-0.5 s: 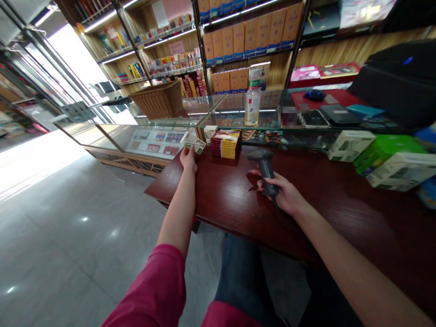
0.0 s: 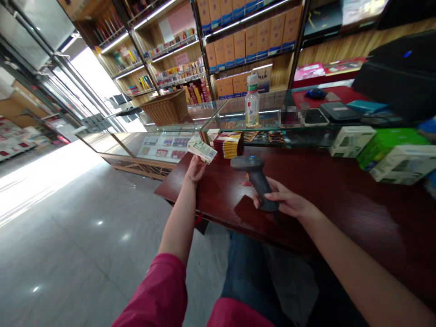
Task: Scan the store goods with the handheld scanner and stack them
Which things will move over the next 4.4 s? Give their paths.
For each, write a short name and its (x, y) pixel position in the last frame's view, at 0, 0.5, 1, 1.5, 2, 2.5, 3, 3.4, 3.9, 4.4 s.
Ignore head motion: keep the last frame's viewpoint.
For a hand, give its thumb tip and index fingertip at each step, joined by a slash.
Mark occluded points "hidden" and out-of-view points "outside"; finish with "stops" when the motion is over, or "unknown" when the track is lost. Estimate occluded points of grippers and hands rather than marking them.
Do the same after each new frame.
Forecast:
gray handheld barcode scanner: (258, 178) (254, 182) (309, 168) (393, 183) (374, 178) (238, 169) (219, 164) (220, 164) (221, 164) (224, 161)
small white and green box: (202, 150) (216, 158) (249, 168) (344, 154) (355, 147) stops
left hand: (198, 150)/(203, 151) (215, 161)/(214, 158) (247, 174)/(245, 165) (337, 162)/(336, 154) (316, 169)/(322, 158) (199, 157)/(197, 148) (218, 148)/(213, 137) (215, 146)/(212, 140) (215, 144)/(214, 140) (211, 145)/(210, 141)
right hand: (265, 196)/(248, 178) (261, 202)/(246, 182) (303, 181)/(298, 167) (380, 197)/(370, 181) (372, 186)/(351, 179) (237, 169)/(236, 173) (216, 168)/(219, 167) (217, 167)/(220, 168) (218, 166)/(221, 168) (220, 164)/(223, 166)

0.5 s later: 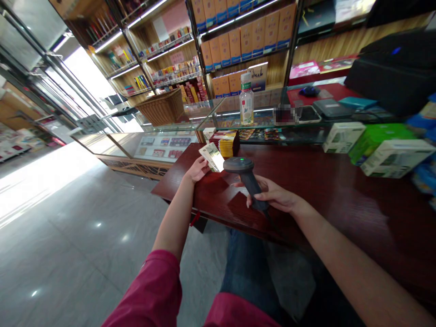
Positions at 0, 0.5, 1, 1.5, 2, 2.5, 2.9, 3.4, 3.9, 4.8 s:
gray handheld barcode scanner: (249, 179) (302, 164) (381, 176) (363, 172) (233, 167) (215, 163) (216, 163) (217, 162) (219, 160) (282, 176)
small white and green box: (213, 157) (245, 166) (337, 150) (347, 142) stops
small white and green box: (209, 134) (209, 134) (209, 134) (209, 134) (209, 134) (210, 137) (210, 136) (210, 135) (206, 137) (235, 160)
left hand: (211, 159)/(211, 157) (243, 172)/(241, 163) (330, 158)/(329, 150) (310, 165)/(315, 155) (195, 157)/(193, 148) (214, 147)/(209, 137) (212, 145)/(208, 139) (212, 143)/(210, 139) (208, 145)/(207, 140) (235, 165)/(235, 160)
right hand: (255, 199)/(241, 179) (296, 177)/(291, 164) (368, 190)/(360, 176) (360, 180)/(342, 174) (232, 167)/(231, 171) (212, 167)/(215, 166) (213, 166)/(217, 167) (214, 165)/(217, 166) (216, 162)/(219, 164) (279, 178)/(279, 181)

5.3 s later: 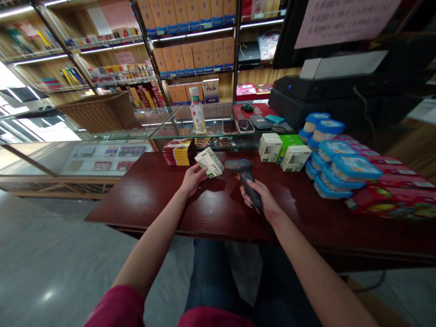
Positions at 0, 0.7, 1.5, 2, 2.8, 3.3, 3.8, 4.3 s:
gray handheld barcode scanner: (247, 179) (283, 175) (295, 174) (223, 170) (217, 174) (213, 175) (221, 168) (305, 186)
small white and green box: (209, 163) (236, 168) (275, 154) stops
yellow and maroon flat packet: hidden hidden (185, 143) (176, 144) (193, 151) (198, 152) (200, 154) (263, 186)
left hand: (209, 168)/(209, 163) (235, 174)/(230, 166) (262, 165)/(256, 152) (176, 159)/(172, 142) (193, 158)/(193, 154) (195, 160)/(196, 156) (196, 162)/(197, 157) (250, 193)/(261, 189)
right hand: (247, 180)/(243, 182) (278, 178)/(277, 179) (286, 178)/(288, 181) (220, 171)/(222, 175) (215, 186)/(217, 174) (213, 189)/(215, 176) (218, 182)/(224, 170) (299, 195)/(304, 186)

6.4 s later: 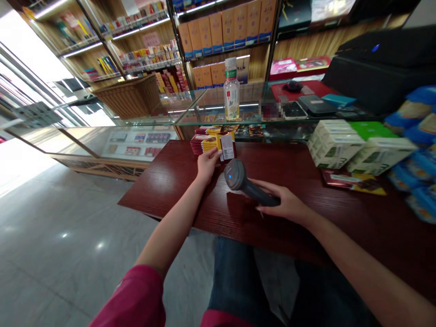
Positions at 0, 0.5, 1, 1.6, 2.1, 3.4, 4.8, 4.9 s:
gray handheld barcode scanner: (247, 184) (253, 176) (430, 199) (427, 201) (352, 185) (237, 170) outside outside
yellow and maroon flat packet: (226, 145) (231, 145) (335, 177) (347, 177) (359, 182) (359, 182) hidden hidden
yellow and maroon flat packet: hidden hidden hidden hidden (215, 133) (228, 136) (373, 178) (374, 180)
left hand: (223, 151)/(222, 146) (225, 153)/(223, 147) (324, 180)/(328, 176) (349, 191)/(355, 186) (284, 167)/(299, 155) (219, 147)/(218, 144) (331, 185)/(354, 182) (331, 184)/(353, 182)
right hand: (255, 210)/(245, 181) (259, 200)/(253, 174) (414, 219)/(405, 192) (412, 217)/(404, 190) (343, 203)/(335, 180) (241, 191)/(239, 166) outside outside

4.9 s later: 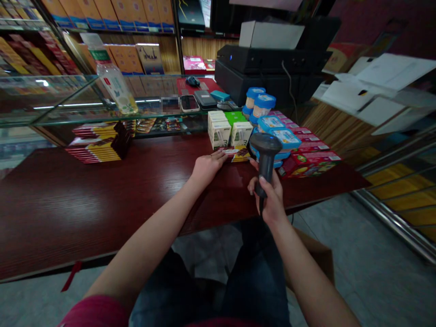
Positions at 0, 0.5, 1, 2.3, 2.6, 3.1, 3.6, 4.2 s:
gray handheld barcode scanner: (266, 160) (245, 159) (131, 159) (132, 172) (133, 166) (239, 165) (268, 185) (188, 162)
yellow and maroon flat packet: (236, 153) (223, 153) (223, 153) (223, 153) (223, 153) (223, 153) hidden hidden
yellow and maroon flat packet: hidden hidden hidden (113, 143) (115, 141) (192, 146) (234, 149) (232, 151)
left hand: (220, 162)/(231, 157) (200, 153)/(206, 141) (78, 160)/(79, 141) (101, 156)/(106, 154) (101, 155)/(103, 152) (179, 153)/(183, 146) (219, 160)/(231, 155) (127, 156)/(133, 138)
right hand: (257, 175)/(258, 158) (239, 175)/(239, 158) (138, 186)/(134, 160) (139, 194)/(134, 169) (136, 190)/(136, 165) (233, 182)/(237, 163) (265, 204)/(262, 187) (190, 177)/(185, 170)

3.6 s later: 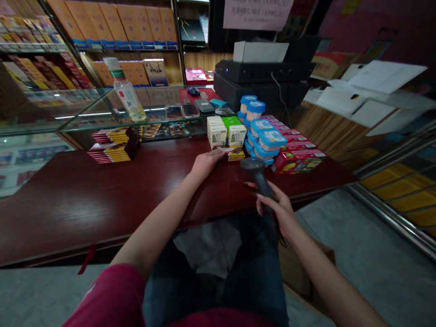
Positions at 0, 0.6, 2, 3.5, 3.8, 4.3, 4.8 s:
gray handheld barcode scanner: (259, 178) (190, 159) (151, 171) (255, 160) (214, 149) (155, 161) (146, 173)
yellow and maroon flat packet: hidden hidden (135, 150) (233, 152) stops
yellow and maroon flat packet: hidden hidden hidden hidden hidden (114, 151) (133, 149)
left hand: (218, 160)/(228, 155) (138, 155)/(143, 140) (126, 154)/(127, 151) (227, 158)/(234, 151) (170, 154)/(174, 141) (112, 158)/(120, 151) (125, 154)/(126, 149)
right hand: (256, 193)/(255, 181) (191, 172)/(187, 166) (156, 189)/(154, 169) (253, 172)/(251, 159) (211, 162)/(207, 153) (155, 176)/(155, 160) (152, 191)/(147, 171)

